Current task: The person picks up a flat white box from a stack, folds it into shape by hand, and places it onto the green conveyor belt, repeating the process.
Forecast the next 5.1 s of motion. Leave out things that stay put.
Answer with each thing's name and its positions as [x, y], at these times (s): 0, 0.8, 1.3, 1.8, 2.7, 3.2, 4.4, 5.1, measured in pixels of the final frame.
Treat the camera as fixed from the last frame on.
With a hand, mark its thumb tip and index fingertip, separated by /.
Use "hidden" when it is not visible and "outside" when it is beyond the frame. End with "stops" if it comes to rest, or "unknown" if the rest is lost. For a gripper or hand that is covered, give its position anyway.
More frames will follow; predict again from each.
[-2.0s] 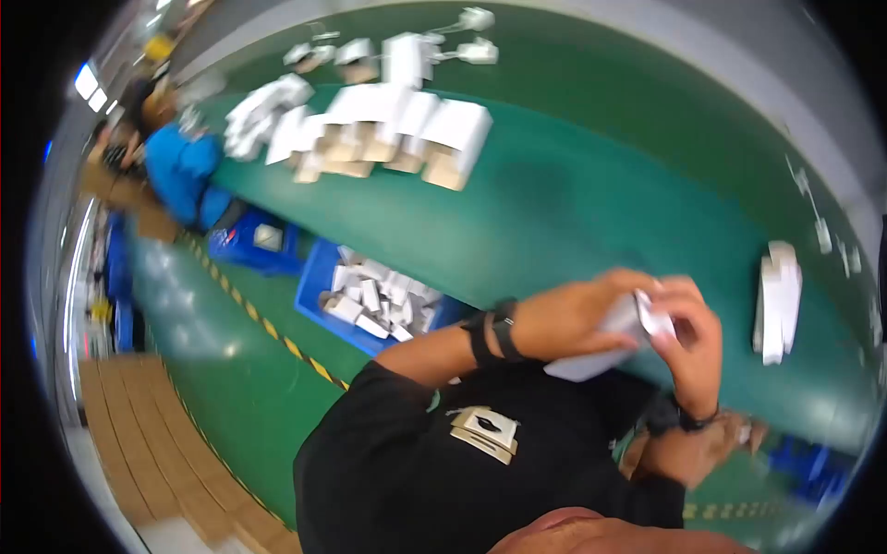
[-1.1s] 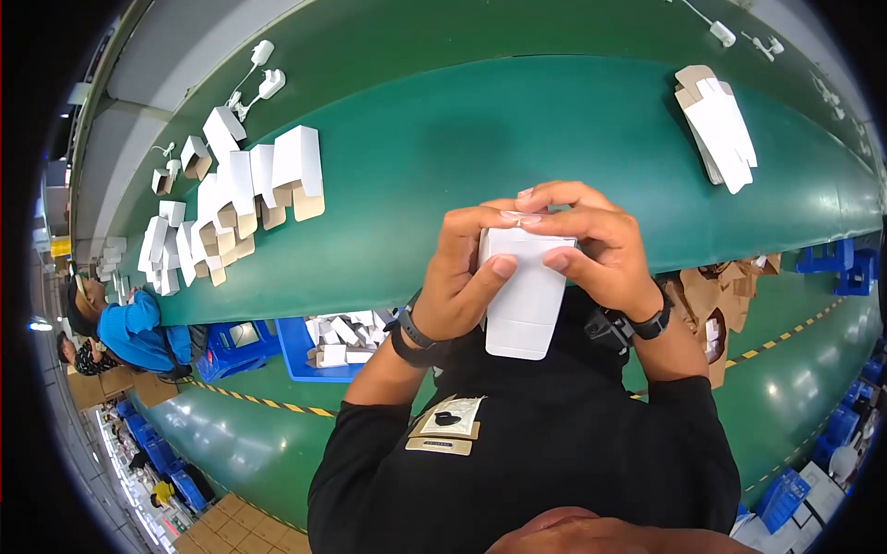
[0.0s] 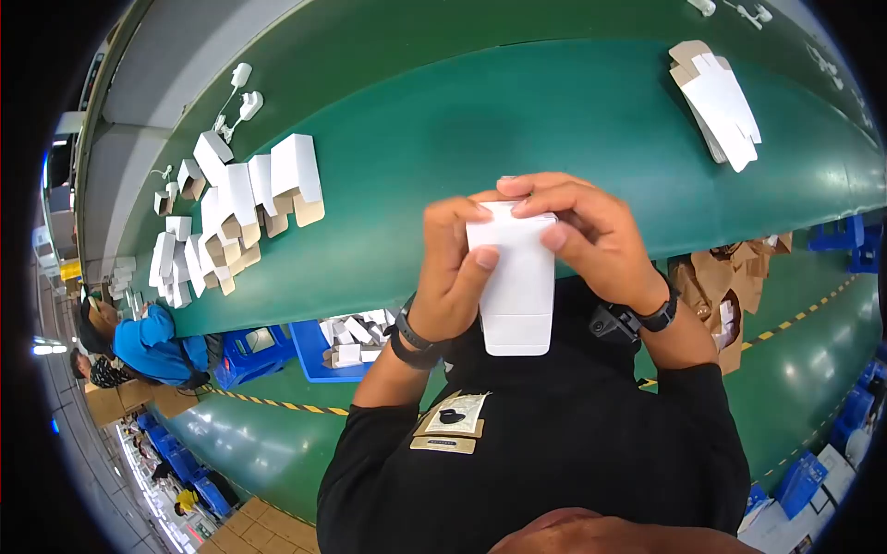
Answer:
white cardboard box: [516, 274] [265, 165] [245, 187] stops
white cardboard box: [721, 104] [722, 97] [490, 89] [542, 228] [532, 243] [539, 258] [276, 154] [269, 174]
white cardboard box: hidden hidden [730, 103] [730, 103] [730, 103] [730, 103] [724, 80] [505, 141]
left hand: [503, 260]/[483, 199] [269, 168]/[240, 162] [569, 207]/[494, 84] [529, 319]/[531, 152] [526, 259]/[493, 157] [527, 267]/[508, 179] [280, 161]/[247, 151] [550, 205]/[514, 103]
right hand: [545, 221]/[527, 219] [721, 132]/[728, 108] [567, 189]/[559, 155] [604, 223]/[583, 167] [567, 205]/[556, 188] [569, 208]/[558, 193] [718, 95]/[724, 87] [560, 199]/[542, 138]

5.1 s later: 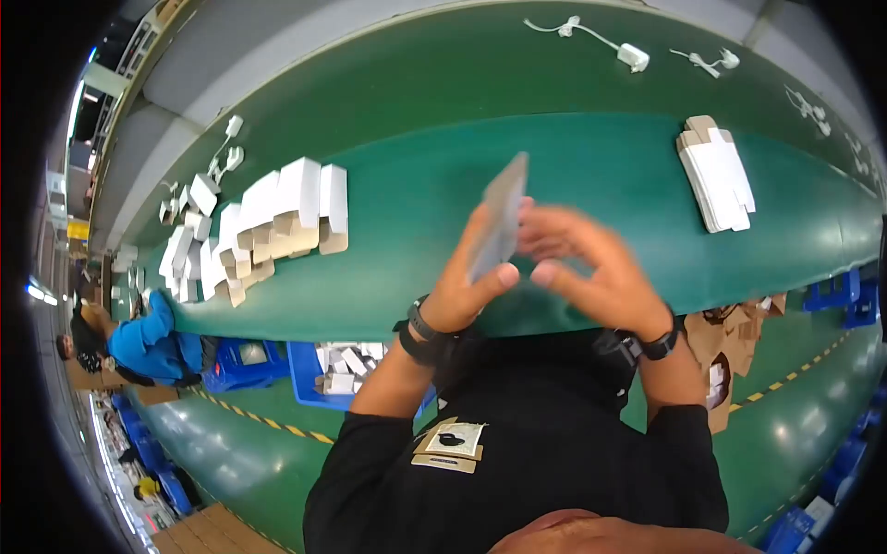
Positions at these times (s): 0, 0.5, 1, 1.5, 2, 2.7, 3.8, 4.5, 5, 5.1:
white cardboard box: [499, 222] [509, 336] [533, 300] [491, 322] [523, 324] [519, 328] hidden hidden hidden hidden
stack of flat white box blanks: [715, 175] [715, 175] [715, 175] [715, 175] [715, 175] [715, 175] [715, 175] [654, 165] [623, 168] [629, 169]
left hand: [528, 276]/[513, 184] [526, 311]/[534, 236] [535, 345]/[539, 241] [512, 352]/[494, 247] [511, 308]/[514, 246] [519, 337]/[492, 257] [267, 361]/[254, 363] [541, 272]/[543, 241] [616, 202]/[608, 168] [608, 203]/[600, 166]
right hand: [538, 271]/[530, 220] [540, 282]/[544, 264] [562, 244]/[577, 227] [556, 312]/[534, 260] [548, 296]/[541, 269] [542, 296]/[527, 282] [719, 178]/[741, 157] [654, 176]/[678, 155] [650, 168]/[656, 159] [665, 168]/[678, 161]

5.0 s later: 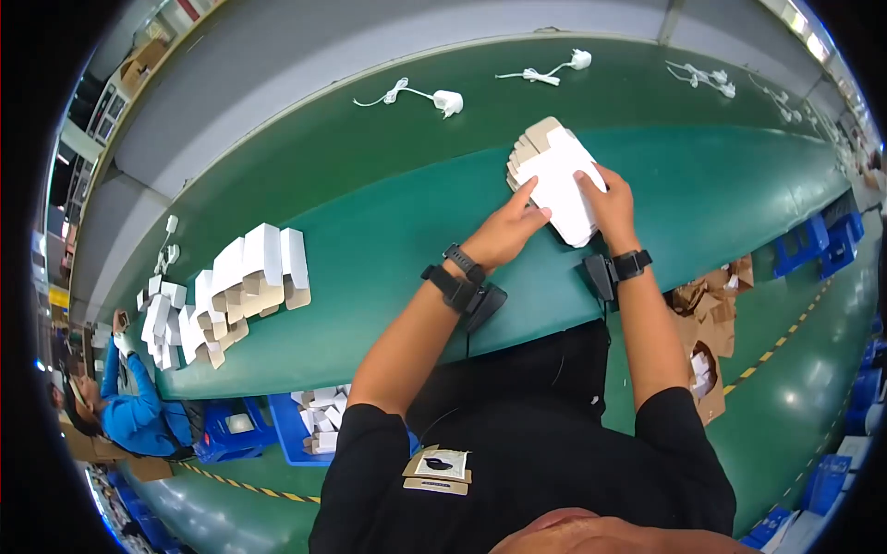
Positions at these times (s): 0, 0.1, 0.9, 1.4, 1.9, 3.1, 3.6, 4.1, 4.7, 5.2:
white cardboard box: [563, 180] [571, 177] [435, 260] [460, 291] [451, 317] [357, 356] hidden hidden hidden hidden
white cardboard box: hidden hidden [567, 184] [567, 184] [567, 184] [567, 184] [550, 180] [570, 179] [426, 227] [435, 317]
left hand: [550, 208]/[541, 183] [544, 211]/[533, 183] [429, 321]/[435, 212] [464, 322]/[428, 237] [442, 310]/[429, 251] [326, 341]/[326, 306] [258, 413]/[247, 411] [490, 261]/[500, 243] [450, 272]/[417, 211] [455, 361]/[468, 269]
right hand: [579, 174]/[586, 166] [593, 171]/[605, 162] [474, 277]/[478, 272] [490, 296]/[485, 244] [472, 291]/[463, 262] [447, 284]/[432, 244] [552, 214]/[550, 183] [576, 215]/[573, 205] [484, 291]/[477, 272] [498, 278]/[482, 238]

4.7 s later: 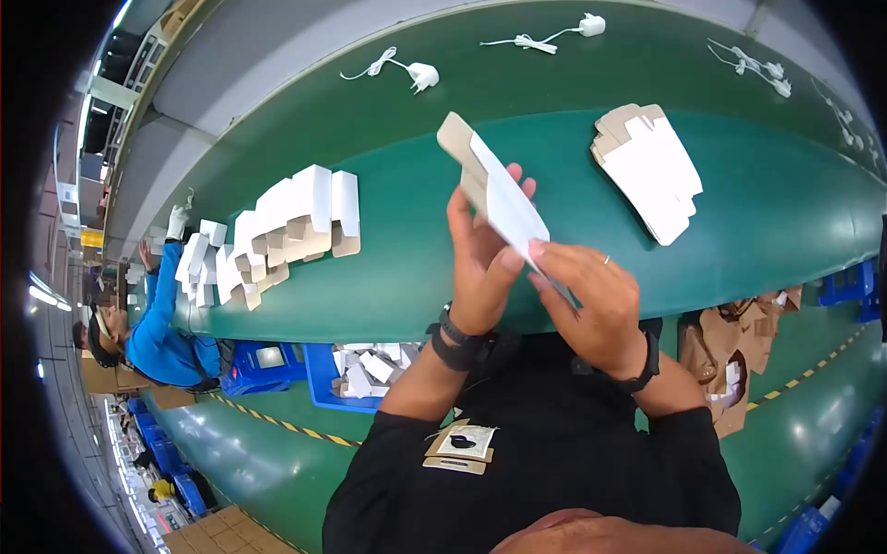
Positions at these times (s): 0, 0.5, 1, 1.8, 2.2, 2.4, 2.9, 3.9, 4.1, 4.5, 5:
white cardboard box: [499, 197] [509, 296] [504, 303] [526, 313] [527, 316] [528, 319] [518, 317] [345, 124] stops
white cardboard box: [651, 172] [651, 172] [651, 172] [651, 172] [651, 172] [651, 172] [651, 172] [638, 160] [639, 161] [500, 193] [520, 282]
left hand: [521, 252]/[488, 174] [512, 354]/[541, 250] [505, 284]/[508, 223] [520, 314]/[511, 244] [513, 303]/[516, 253] [519, 309]/[522, 261] [502, 297]/[514, 253] [377, 131]/[407, 123] [391, 148]/[424, 135] [527, 246]/[507, 169] [536, 307]/[518, 212]
right hand: [552, 276]/[550, 256] [571, 265]/[559, 216] [557, 266]/[547, 242] [558, 274]/[545, 260] [566, 280]/[543, 266] [569, 280]/[549, 270] [570, 276]/[550, 267] [640, 199]/[650, 171] [648, 197]/[655, 176] [547, 265]/[537, 234] [588, 300]/[578, 256]

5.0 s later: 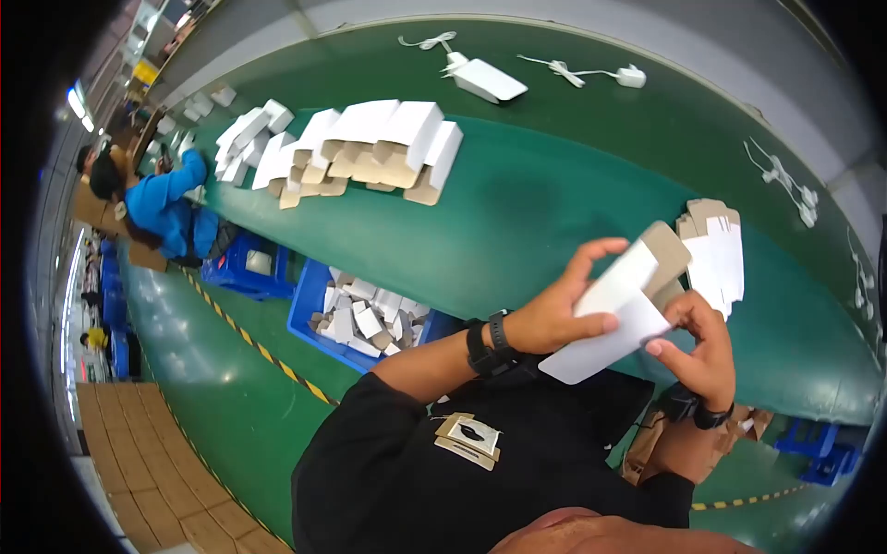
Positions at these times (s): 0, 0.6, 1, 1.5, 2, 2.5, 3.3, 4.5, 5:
white cardboard box: [617, 307] [569, 332] [563, 336] [547, 354] [589, 323] [553, 98] [440, 71] stops
white cardboard box: [717, 258] [717, 258] [717, 258] [717, 258] [717, 258] [712, 254] [633, 240] [645, 317] [644, 324]
left hand: [621, 335]/[629, 247] [610, 319]/[611, 245] [618, 339]/[617, 253] [614, 342]/[624, 268] [603, 281]/[608, 242] [545, 115]/[565, 124] [632, 283]/[631, 219] [606, 307]/[614, 244] [602, 328]/[617, 270]
right hand: [653, 347]/[662, 307] [654, 324]/[649, 289] [656, 333]/[655, 307] [657, 337]/[650, 313] [656, 300]/[657, 266] [706, 284]/[723, 262] [641, 310]/[645, 287] [654, 305]/[648, 296] [648, 316]/[642, 301]

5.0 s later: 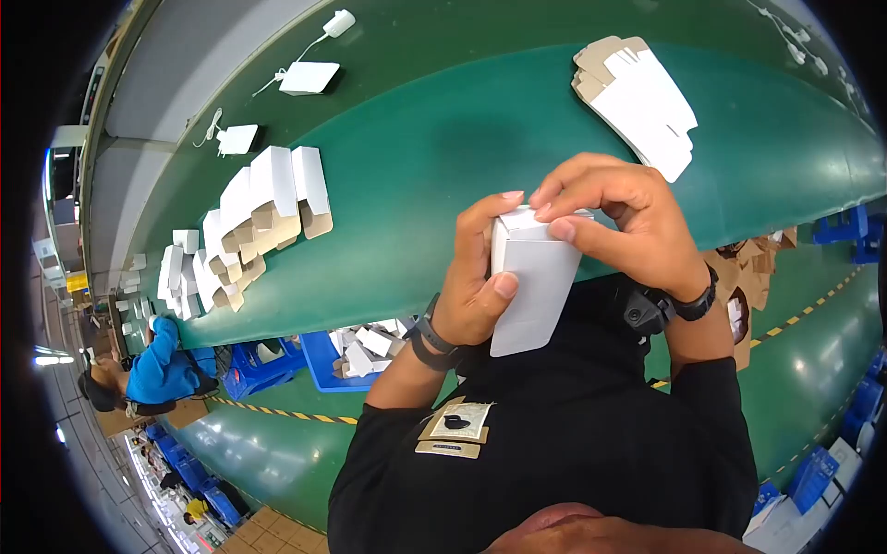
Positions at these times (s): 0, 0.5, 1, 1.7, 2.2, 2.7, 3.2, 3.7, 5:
white cardboard box: [532, 277] [497, 258] [507, 247] [377, 73] [151, 226] stops
white cardboard box: [642, 107] [642, 107] [642, 107] [646, 90] [561, 93] [566, 240] [565, 260] [535, 261] [525, 293]
left hand: [514, 280]/[510, 193] [467, 226]/[497, 172] [485, 204]/[517, 171] [356, 78]/[396, 66] [552, 175]/[530, 119] [568, 310]/[546, 172] [552, 332]/[543, 179] [541, 276]/[530, 172] [520, 293]/[493, 213]
right hand: [564, 235]/[547, 222] [544, 224]/[520, 201] [537, 213]/[516, 186] [646, 141]/[650, 101] [623, 146]/[619, 119] [590, 200]/[585, 149] [621, 246]/[610, 200] [592, 211]/[570, 133] [542, 259]/[530, 240]

